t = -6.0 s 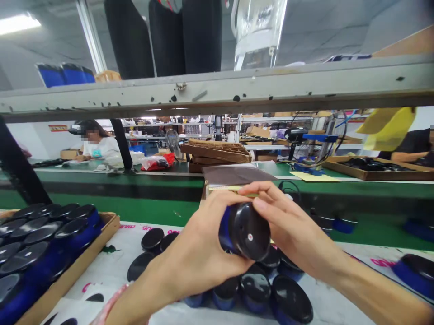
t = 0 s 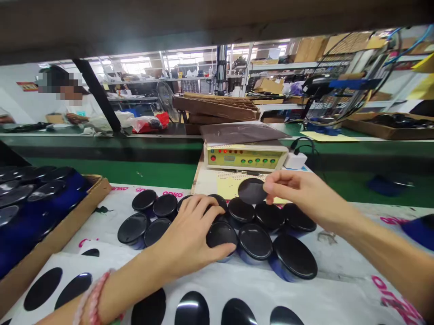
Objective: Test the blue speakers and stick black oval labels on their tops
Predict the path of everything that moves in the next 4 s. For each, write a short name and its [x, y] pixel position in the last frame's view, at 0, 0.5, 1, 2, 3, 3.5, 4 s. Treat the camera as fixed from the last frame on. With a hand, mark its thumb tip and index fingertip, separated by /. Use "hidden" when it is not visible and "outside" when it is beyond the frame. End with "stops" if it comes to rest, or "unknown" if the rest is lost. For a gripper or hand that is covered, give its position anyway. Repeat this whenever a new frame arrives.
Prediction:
black oval label: [252, 190] [224, 230] [222, 236] [222, 240] [219, 236] stops
black oval label: hidden hidden hidden hidden outside [305, 267] [237, 203]
left hand: [228, 246]/[222, 219] [225, 261]/[212, 225] [223, 257]/[212, 225] [223, 256]/[212, 225] [259, 323]/[285, 304] outside [207, 214]/[212, 195]
right hand: [263, 187]/[268, 195] [229, 212]/[235, 223] [227, 219]/[231, 231] [230, 224]/[234, 230] outside unknown

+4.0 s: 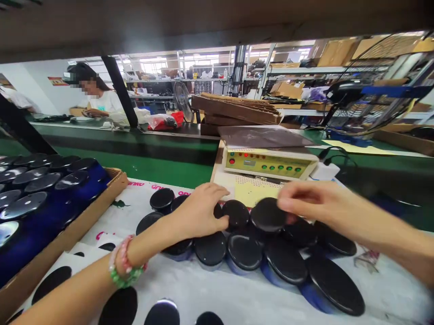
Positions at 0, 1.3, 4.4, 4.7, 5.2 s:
black oval label: [269, 215] [235, 212] stops
left hand: [230, 222]/[235, 201] [232, 227]/[232, 209] [221, 269]/[203, 231] [218, 273]/[203, 232] [216, 271]/[203, 233]
right hand: [266, 202]/[276, 209] [243, 204]/[249, 209] unknown

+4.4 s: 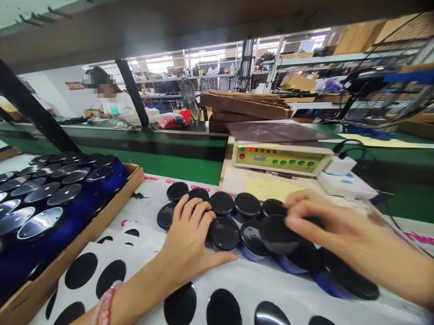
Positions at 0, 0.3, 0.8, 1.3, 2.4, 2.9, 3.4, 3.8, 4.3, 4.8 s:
black oval label: hidden [228, 226] [224, 232] stops
black oval label: hidden hidden hidden hidden hidden hidden [277, 211] [220, 199] [221, 202] [221, 203]
left hand: [234, 253]/[216, 219] [231, 257]/[217, 221] [229, 255]/[217, 222] [228, 252]/[216, 222] [229, 248]/[225, 217] [228, 249]/[243, 234] [227, 242]/[219, 207] [223, 238]/[214, 213] [223, 242]/[214, 216] [219, 244]/[216, 215]

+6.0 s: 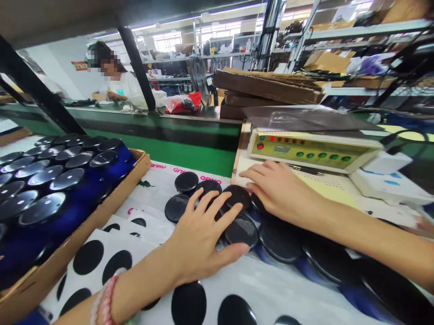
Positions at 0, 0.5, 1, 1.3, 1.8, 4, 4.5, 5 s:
black oval label: hidden hidden hidden [205, 212] [205, 221] stops
left hand: [246, 247]/[242, 206] outside [210, 257]/[194, 224] [208, 245]/[198, 208] [208, 244]/[200, 207] [206, 234]/[213, 214] [194, 220]/[197, 201] [193, 222]/[199, 202]

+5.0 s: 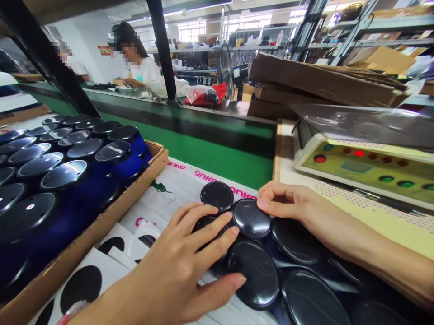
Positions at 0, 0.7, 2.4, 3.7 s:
black oval label: [252, 218] [251, 218] [270, 274] hidden
left hand: [233, 270]/[240, 235] [233, 270]/[240, 235] [193, 323]/[188, 264] [215, 270]/[206, 223]

